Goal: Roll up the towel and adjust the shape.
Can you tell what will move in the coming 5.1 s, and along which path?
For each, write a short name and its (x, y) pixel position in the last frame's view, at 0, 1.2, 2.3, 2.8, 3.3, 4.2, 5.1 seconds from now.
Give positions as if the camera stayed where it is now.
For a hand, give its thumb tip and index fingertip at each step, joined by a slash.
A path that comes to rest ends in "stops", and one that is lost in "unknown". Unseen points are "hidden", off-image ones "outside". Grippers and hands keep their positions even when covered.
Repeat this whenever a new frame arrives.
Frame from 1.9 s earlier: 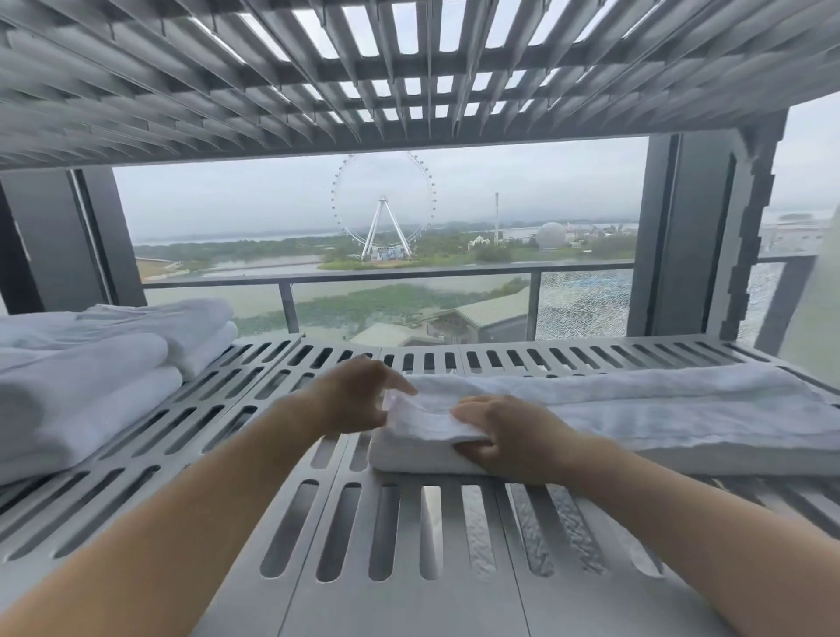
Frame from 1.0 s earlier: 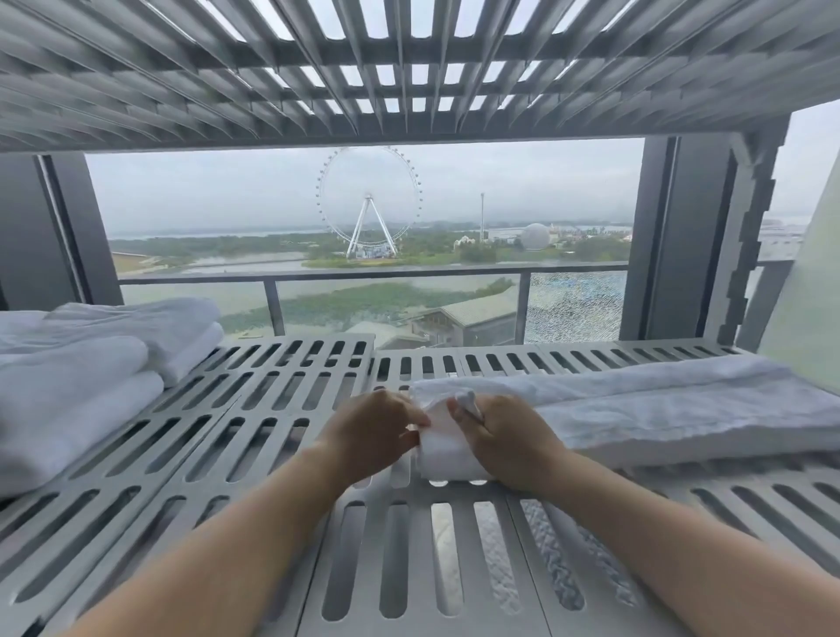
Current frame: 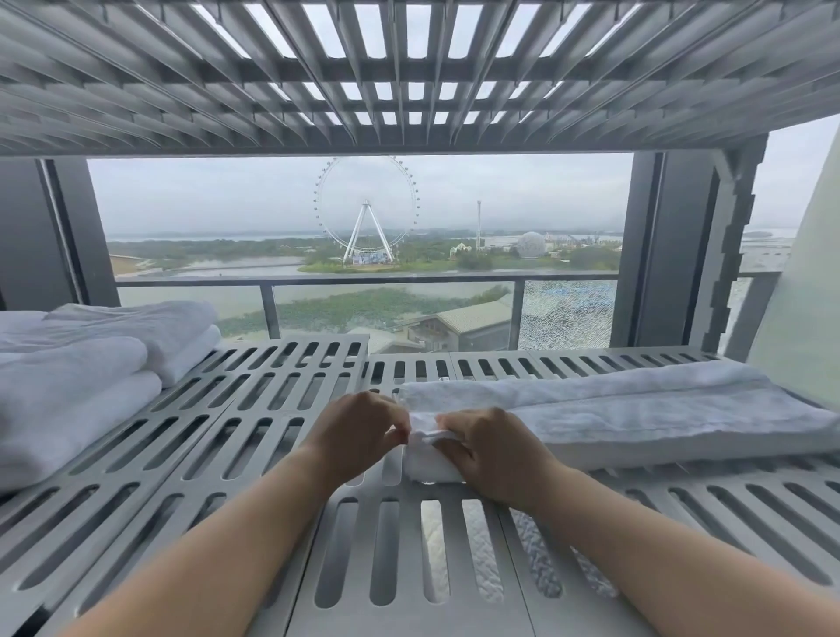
white towel: (610, 418) (618, 420) (591, 424) (577, 426) (573, 428) (583, 428) (589, 428)
left hand: (413, 429)/(410, 431) (446, 439)/(423, 443) (589, 397)/(565, 379) (628, 392)/(610, 368) (666, 396)/(636, 372) (693, 409)/(659, 378) (660, 390)/(630, 362)
right hand: (435, 435)/(447, 437) (577, 430)/(527, 411) (594, 395)/(572, 384) (650, 385)/(627, 366) (683, 382)/(660, 375) (692, 394)/(660, 381) (715, 390)/(688, 386)

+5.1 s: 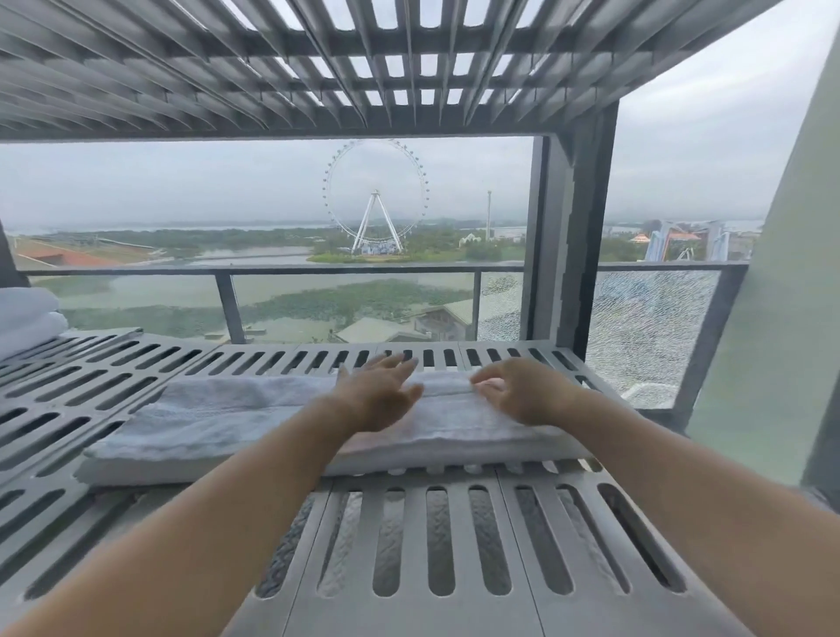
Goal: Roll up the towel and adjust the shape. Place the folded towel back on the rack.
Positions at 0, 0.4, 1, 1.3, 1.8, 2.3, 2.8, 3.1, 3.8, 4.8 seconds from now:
white towel: (344, 423) (340, 423) (347, 422) (347, 421) (303, 424) (307, 412) (257, 398) (236, 398) (228, 412) (224, 410)
left hand: (421, 385)/(417, 355) (442, 405)/(435, 374) (397, 396)/(368, 376) (375, 383)/(377, 366) (339, 358)/(345, 359) (330, 331)/(352, 358) (278, 294)/(287, 302) (216, 326)/(221, 324) (154, 410)/(175, 399) (167, 462)/(191, 399)
right hand: (477, 386)/(466, 381) (489, 397)/(516, 366) (495, 403)/(532, 380) (487, 370)/(492, 340) (288, 347)/(315, 270) (380, 393)/(374, 354) (299, 400)/(330, 295) (343, 388)/(332, 352) (311, 398)/(309, 362) (304, 408)/(324, 382)

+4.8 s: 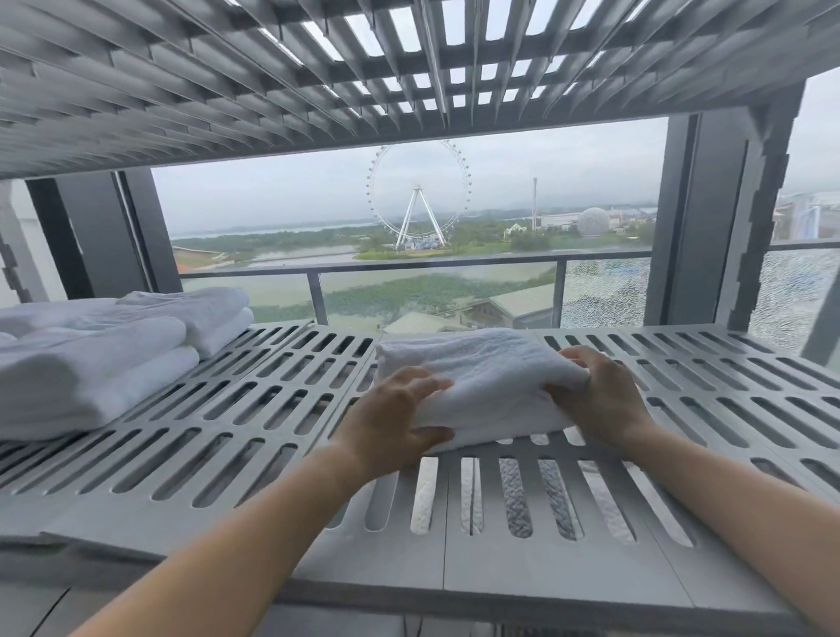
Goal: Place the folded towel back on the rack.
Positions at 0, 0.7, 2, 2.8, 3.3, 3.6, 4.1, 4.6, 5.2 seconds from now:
white towel: (475, 386) (473, 392) (477, 401) (463, 395) (451, 393) (448, 393) (450, 395) (456, 390) (464, 386)
left hand: (451, 430)/(453, 376) (385, 412)/(427, 374) (458, 357)/(452, 349) (451, 413)/(459, 387) (423, 403)/(441, 380) (411, 415)/(424, 402) (382, 398)/(422, 389) (401, 406)/(441, 380) (445, 433)/(469, 377)
right hand: (544, 385)/(553, 362) (562, 406)/(514, 365) (458, 353)/(452, 358) (481, 388)/(470, 382) (489, 400)/(478, 379) (497, 407)/(477, 379) (552, 399)/(488, 366) (548, 406)/(491, 373) (487, 441)/(467, 376)

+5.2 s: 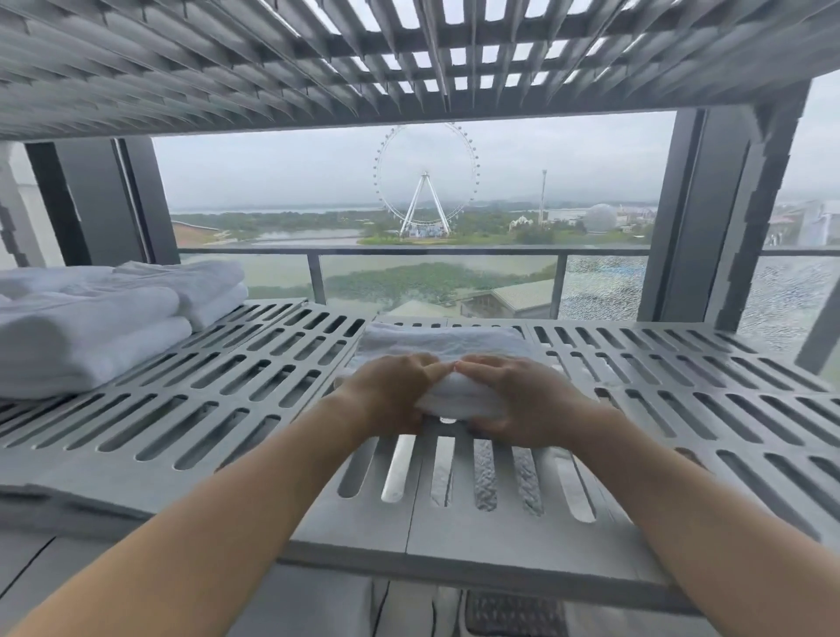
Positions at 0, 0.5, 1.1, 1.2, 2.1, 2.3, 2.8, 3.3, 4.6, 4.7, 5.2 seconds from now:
white towel: (446, 368) (456, 364) (405, 384) (381, 378) outside outside (40, 229) (91, 224) (152, 265) (161, 265) (163, 278)
left hand: (425, 412)/(452, 360) (437, 403)/(444, 349) (367, 409)/(377, 358) (329, 404)/(349, 356) outside outside outside (37, 230)/(63, 208) (125, 237)/(151, 238) (149, 232)/(169, 230) (152, 263)/(167, 251)
right hand: (464, 422)/(450, 359) (493, 391)/(479, 355) (447, 404)/(441, 362) (443, 394)/(419, 359) (34, 273)/outside (60, 250)/(32, 216) (92, 240)/(77, 216) (127, 234)/(119, 213) (168, 224)/(162, 226) (167, 227)/(161, 232) (162, 257)/(166, 251)

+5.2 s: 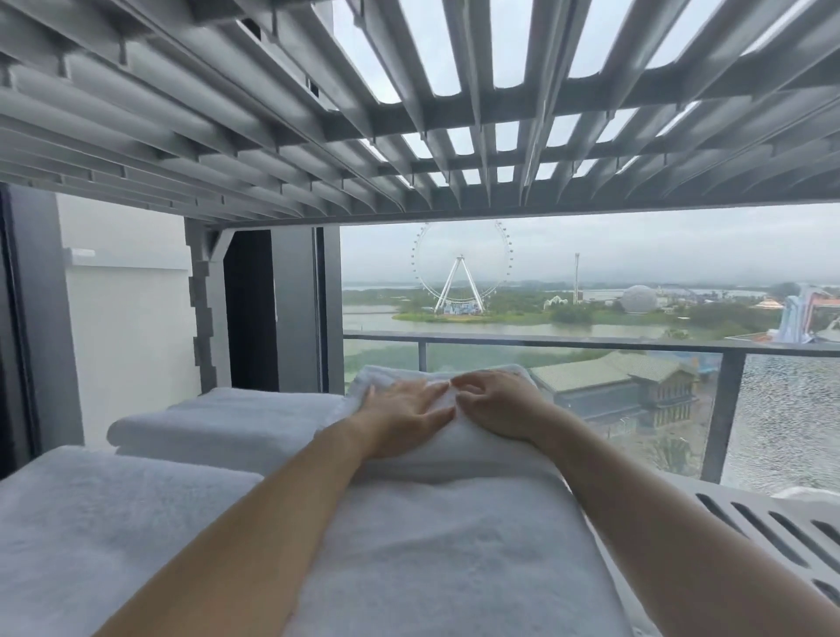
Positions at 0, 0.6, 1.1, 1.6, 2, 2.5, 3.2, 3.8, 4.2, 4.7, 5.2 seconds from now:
white towel: (453, 427) (453, 421) (463, 420) (485, 420) (490, 419) (498, 421) (470, 417) (474, 417) (470, 421) (464, 424) (445, 418)
left hand: (453, 407)/(447, 379) (429, 460)/(448, 410) (444, 454)/(471, 390) (506, 452)/(512, 387) (547, 454)/(567, 408) (507, 472)/(535, 397) (418, 451)/(453, 383) (436, 480)/(461, 376) (410, 479)/(460, 381) (414, 478)/(448, 396) (448, 367)/(450, 375)
right hand: (457, 393)/(446, 380) (488, 465)/(447, 396) (498, 430)/(479, 389) (566, 462)/(522, 394) (548, 420)/(526, 379) (566, 438)/(535, 380) (556, 464)/(538, 393) (527, 453)/(516, 375) (528, 456)/(519, 379) (535, 459)/(515, 389) (522, 356)/(502, 363)

